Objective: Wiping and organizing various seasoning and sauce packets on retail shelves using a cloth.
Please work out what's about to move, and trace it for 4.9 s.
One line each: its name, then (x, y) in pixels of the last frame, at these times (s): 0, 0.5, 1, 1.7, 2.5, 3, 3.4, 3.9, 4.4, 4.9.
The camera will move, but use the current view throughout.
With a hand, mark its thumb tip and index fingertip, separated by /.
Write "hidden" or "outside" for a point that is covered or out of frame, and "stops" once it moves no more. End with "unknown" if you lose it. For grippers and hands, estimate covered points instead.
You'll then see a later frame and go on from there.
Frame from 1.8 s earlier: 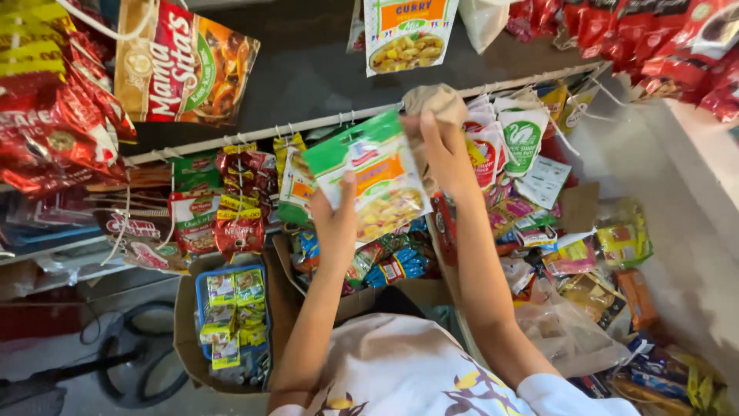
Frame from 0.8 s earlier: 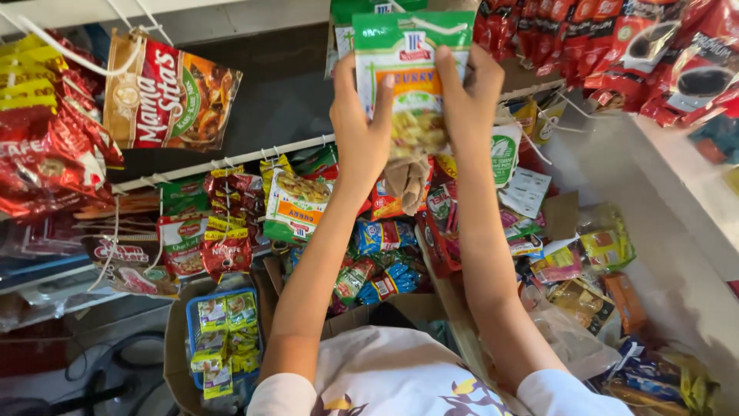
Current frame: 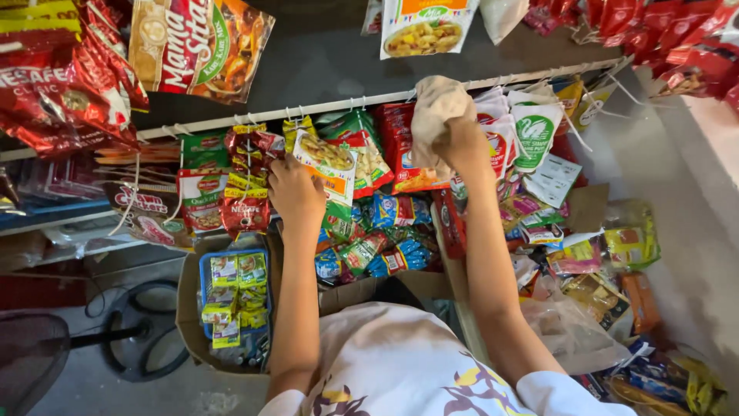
beige cloth: (439, 118) (382, 162) (344, 180) (360, 166) (345, 174) (378, 182) (402, 186) (432, 170) (352, 194) (344, 187)
McCormick curry mix packet: (324, 173) (313, 168) (289, 163) (342, 234) (304, 173) (347, 205) (383, 232) (351, 213) (382, 271) (406, 227)
left hand: (320, 179)/(290, 160) (312, 177)/(311, 172) (327, 221)/(330, 192) (346, 240)/(364, 220) (314, 213)/(335, 185) (388, 235)/(367, 190) (399, 255)/(388, 202) (333, 221)/(347, 209) (352, 230)/(372, 217) (330, 220)/(353, 202)
right hand: (433, 147)/(448, 140) (392, 206)/(411, 143) (326, 240)/(331, 190) (346, 204)/(351, 154) (357, 250)/(340, 214) (375, 223)/(385, 176) (394, 198)/(408, 175) (438, 178)/(453, 163) (354, 212)/(350, 171) (348, 247)/(336, 209)

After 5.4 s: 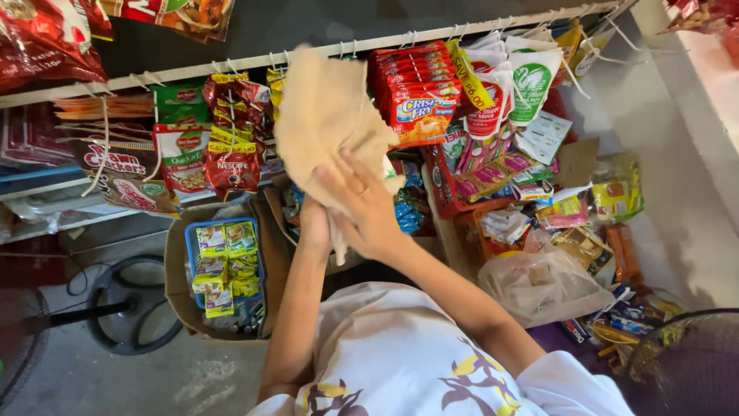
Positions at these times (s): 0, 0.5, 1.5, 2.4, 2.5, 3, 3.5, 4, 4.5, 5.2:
beige cloth: (329, 127) (341, 126) (432, 132) (389, 120) (375, 134) (391, 120) (414, 153) (419, 59) (376, 52) outside
McCormick curry mix packet: (355, 173) (311, 172) (367, 161) (345, 160) (328, 160) (362, 178) (389, 196) (371, 176) (333, 135) (545, 12)
left hand: (308, 176)/(329, 155) (301, 164)/(330, 145) (329, 172)/(349, 160) (316, 175)/(346, 147) (321, 177)/(348, 160) (325, 178)/(358, 161) (356, 185)/(366, 179) (340, 201)/(347, 188) (317, 163)/(324, 166) (494, 53)/outside
right hand: (341, 198)/(326, 158) (359, 177)/(355, 131) (415, 137)/(418, 125) (385, 151)/(394, 115) (361, 185)/(368, 143) (400, 123)/(387, 87) (423, 159)/(418, 143) (495, 65)/(502, 49) (401, 88)/(391, 81) outside

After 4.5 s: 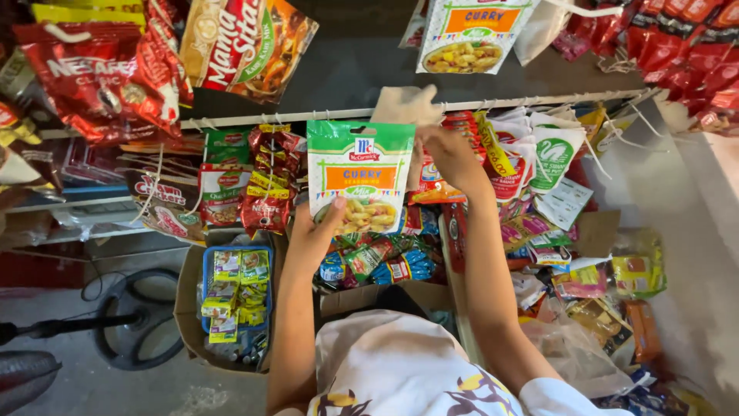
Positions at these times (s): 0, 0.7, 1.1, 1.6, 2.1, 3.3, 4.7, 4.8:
beige cloth: (406, 113) (451, 85) (451, 85) (451, 85) (414, 119) (397, 241) (351, 235) (359, 227)
McCormick curry mix packet: (359, 178) (561, 94) (517, 68) (478, 13) (462, 46) hidden hidden hidden
green Del Monte tomato sauce pouch: hidden hidden hidden hidden hidden (366, 247) (348, 259) (346, 261)
left hand: (342, 203)/(348, 206) (513, 130)/(524, 67) (481, 110)/(483, 50) (465, 96)/(462, 33) (384, 152)/(385, 143) (360, 265)/(362, 262) (354, 252)/(357, 240) (346, 257)/(351, 237)
right hand: (426, 142)/(417, 134) (641, 56)/(619, 58) (571, 35)/(569, 31) (486, 64)/(496, 24) (407, 157)/(400, 130) (408, 241)/(420, 224) (348, 261)/(343, 240) (364, 243)/(358, 224)

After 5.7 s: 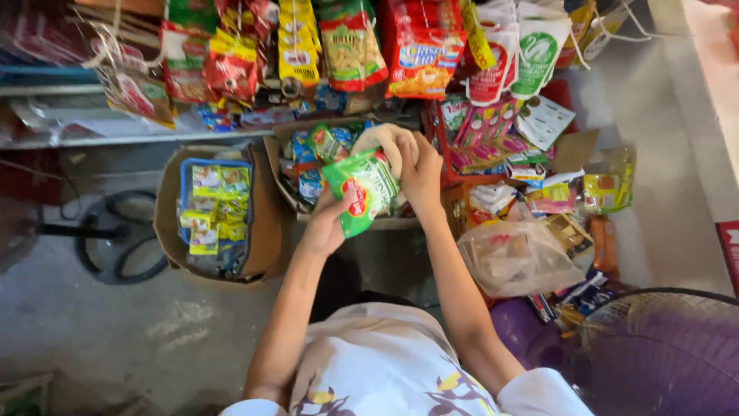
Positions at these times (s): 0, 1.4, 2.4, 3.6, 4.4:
beige cloth: (385, 148) (328, 172) (344, 157) (352, 164) (429, 127)
green Del Monte tomato sauce pouch: (363, 191) hidden hidden hidden (350, 162)
left hand: (347, 194)/(357, 165) (311, 187)/(330, 174) (336, 178)/(357, 156) (344, 183)/(359, 164) (327, 161)/(362, 154)
right hand: (399, 141)/(397, 138) (326, 229)/(327, 161) (334, 244)/(340, 179) (348, 193)/(356, 145) (480, 100)/(460, 91)

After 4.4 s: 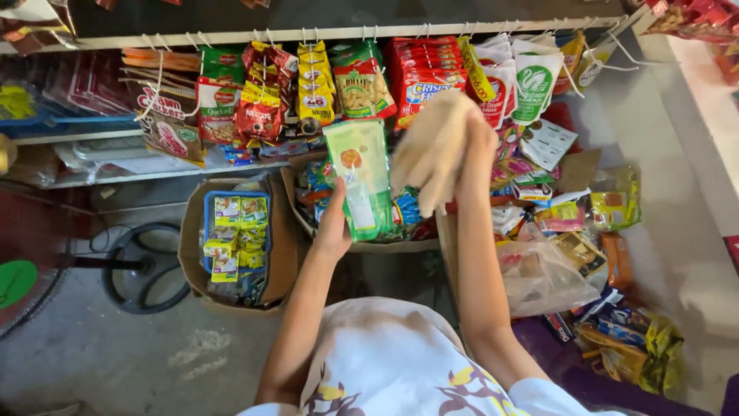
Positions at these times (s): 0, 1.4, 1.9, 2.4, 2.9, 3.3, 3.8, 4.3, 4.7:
beige cloth: (433, 144) (366, 157) (368, 178) (351, 178) (418, 149) (376, 160) (346, 157) (305, 56) (322, 60)
green Del Monte tomato sauce pouch: (361, 179) (343, 134) (341, 160) (392, 167) (386, 175) (362, 130) (316, 168) (316, 166) (444, 119)
left hand: (340, 179)/(372, 172) (339, 168)/(358, 158) (334, 172)/(360, 164) (404, 203)/(389, 171) (373, 194)/(379, 190) (361, 180)/(374, 170) (311, 186)/(331, 178) (328, 195)/(316, 173) (429, 151)/(424, 128)
right hand: (478, 117)/(459, 111) (362, 207)/(361, 166) (366, 198)/(374, 168) (400, 163)/(392, 160) (434, 143)/(417, 146) (358, 210)/(366, 176) (364, 200)/(353, 177) (317, 87)/(316, 75) (489, 82)/(484, 82)

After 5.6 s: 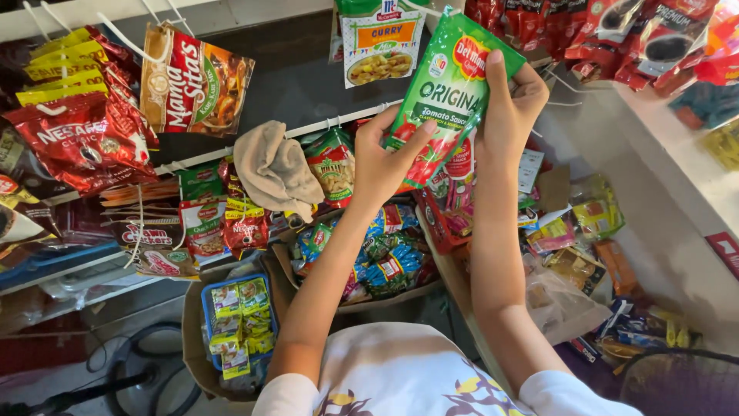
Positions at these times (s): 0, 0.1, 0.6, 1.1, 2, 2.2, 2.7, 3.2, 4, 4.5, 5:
beige cloth: (277, 169) (277, 169) (277, 169) (277, 169) (277, 169) (277, 169) (277, 169) (277, 169) (241, 165) (223, 262) (314, 194)
green Del Monte tomato sauce pouch: (450, 98) (445, 96) (399, 63) (352, 58) stops
green Del Monte tomato sauce pouch: hidden hidden hidden hidden (307, 248) (307, 248) (300, 235) (309, 284) (235, 249) (262, 254) (289, 259)
left hand: (431, 127)/(427, 111) (427, 123)/(423, 111) (388, 87)/(374, 79) (341, 123)/(332, 109) (321, 286)/(328, 292) (324, 264)/(324, 263) (316, 253)/(315, 250) (296, 267)/(321, 257) (207, 251)/(236, 222) (257, 239)/(283, 218) (263, 251)/(298, 227)
right hand: (498, 54)/(486, 58) (491, 51)/(480, 57) (432, 28)/(430, 46) (434, 80)/(438, 69) (348, 284)/(345, 284) (341, 270)/(340, 264) (320, 246)/(328, 240) (333, 295)/(337, 290) (259, 205)/(260, 174) (262, 286)/(236, 247) (335, 195)/(327, 181)

